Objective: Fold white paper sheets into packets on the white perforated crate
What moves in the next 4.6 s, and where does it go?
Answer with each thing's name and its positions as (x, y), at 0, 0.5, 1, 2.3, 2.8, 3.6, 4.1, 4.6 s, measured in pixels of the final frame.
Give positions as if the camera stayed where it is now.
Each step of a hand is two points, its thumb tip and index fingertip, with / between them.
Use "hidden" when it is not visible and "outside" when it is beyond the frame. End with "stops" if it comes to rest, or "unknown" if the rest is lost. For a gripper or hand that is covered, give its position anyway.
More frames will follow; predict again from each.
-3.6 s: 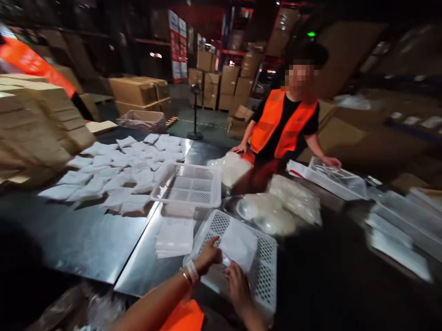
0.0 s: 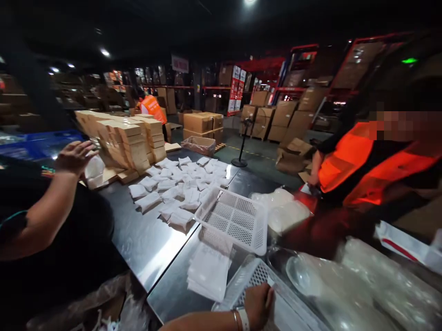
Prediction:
white paper sheet packet: (283, 303) (289, 326) (286, 330) hidden hidden hidden hidden hidden
white paper sheet packet: hidden hidden hidden hidden (213, 274) (254, 305) outside (251, 288)
left hand: (274, 290)/(278, 303) (267, 294)/(266, 305) (262, 300)/(260, 308) unknown

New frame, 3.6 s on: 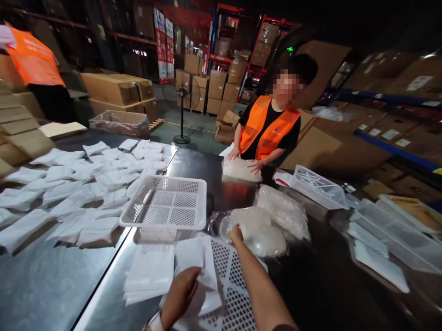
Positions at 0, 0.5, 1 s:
white paper sheet packet: (198, 271) (210, 293) (193, 260)
left hand: (194, 279)/(201, 271) (200, 295)/(206, 298) (193, 268)/(199, 259)
right hand: (231, 226)/(234, 227) (241, 225)/(238, 231) (248, 239)/(250, 234)

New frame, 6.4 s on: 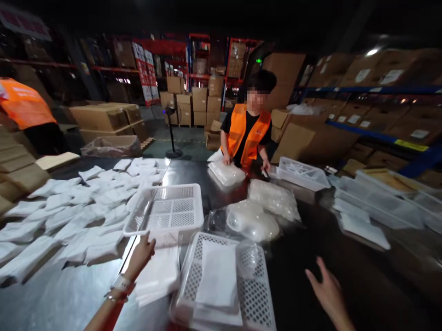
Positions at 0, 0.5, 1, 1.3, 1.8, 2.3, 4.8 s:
white paper sheet packet: (218, 280) (216, 276) (217, 277) (221, 263) (217, 261) (217, 266) hidden
left hand: (160, 243)/(159, 234) (203, 290)/(220, 288) (203, 290)/(220, 290) (202, 263)/(207, 270) (200, 254)/(200, 265) (201, 256)/(202, 248) (185, 258)/(190, 251)
right hand: (301, 265)/(304, 252) (234, 300)/(218, 296) (233, 299)/(223, 289) (234, 276)/(230, 277) (236, 264)/(232, 272) (236, 267)/(234, 273) (259, 259)/(251, 247)

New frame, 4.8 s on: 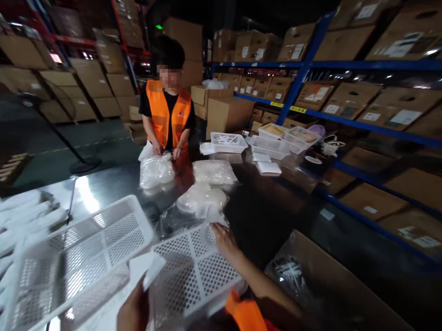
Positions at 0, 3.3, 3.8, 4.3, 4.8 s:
white paper sheet packet: (144, 274) hidden (181, 258) (187, 266) (181, 276)

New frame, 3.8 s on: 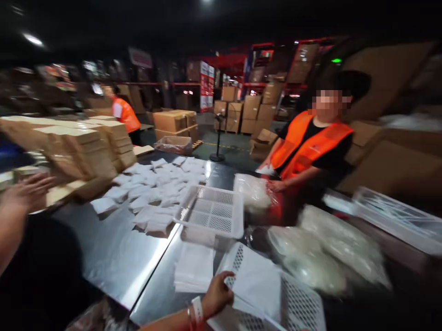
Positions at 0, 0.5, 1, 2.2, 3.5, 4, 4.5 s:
white paper sheet packet: (256, 283) (257, 298) (252, 299) (259, 287) (254, 285) (218, 279) hidden
left hand: (240, 295)/(239, 279) (220, 289)/(236, 288) (235, 299)/(248, 304) (238, 274)/(236, 289) (241, 274)/(240, 259) (212, 276)/(212, 269) (182, 236)/(182, 233)

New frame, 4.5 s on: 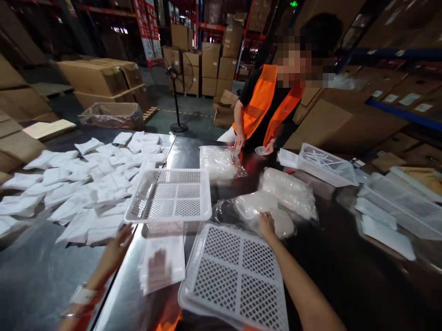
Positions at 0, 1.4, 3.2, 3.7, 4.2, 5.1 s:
white paper sheet packet: (164, 260) (191, 265) (232, 267) stops
left hand: (138, 239)/(140, 233) (181, 252)/(187, 243) (212, 287)/(204, 279) unknown
right hand: (261, 216)/(256, 216) (269, 283)/(277, 267) (215, 290)/(210, 294) (243, 305)/(237, 307) unknown

